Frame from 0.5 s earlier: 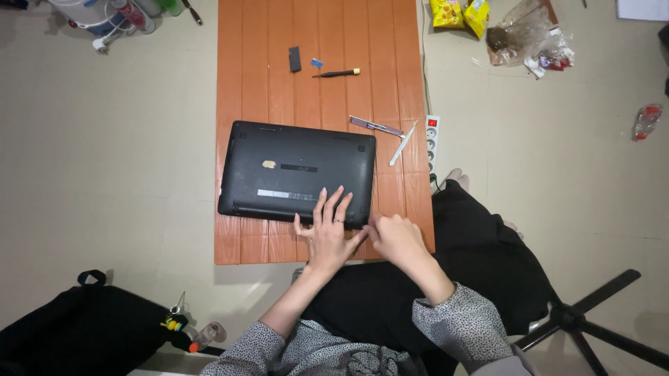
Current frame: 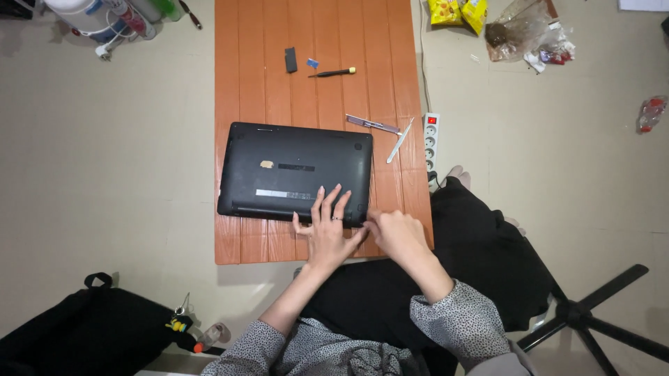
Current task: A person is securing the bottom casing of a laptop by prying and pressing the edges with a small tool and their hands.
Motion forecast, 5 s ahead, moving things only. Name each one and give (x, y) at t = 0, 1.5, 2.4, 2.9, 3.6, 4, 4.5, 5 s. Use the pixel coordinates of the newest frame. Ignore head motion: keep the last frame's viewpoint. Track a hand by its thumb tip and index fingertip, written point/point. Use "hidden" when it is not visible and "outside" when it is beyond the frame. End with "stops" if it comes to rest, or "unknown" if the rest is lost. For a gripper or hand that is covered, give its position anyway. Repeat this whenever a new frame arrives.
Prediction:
left hand: (366, 226)/(350, 194) (364, 226)/(358, 195) (367, 221)/(360, 189) (367, 220)/(359, 189) stops
right hand: (370, 224)/(371, 222) (372, 226)/(371, 224) (377, 232)/(381, 231) (395, 215)/(393, 219) (400, 221)/(396, 220) (398, 225)/(396, 220) (408, 229)/(407, 229) (383, 216)/(384, 212)

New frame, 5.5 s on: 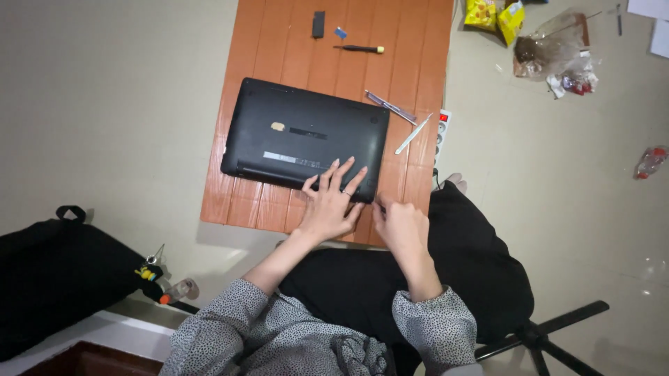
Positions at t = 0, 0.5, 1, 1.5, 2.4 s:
right hand: (373, 208)/(378, 208) (365, 203)/(365, 203) (360, 201)/(356, 206) (367, 203)/(372, 196) (363, 201)/(366, 202)

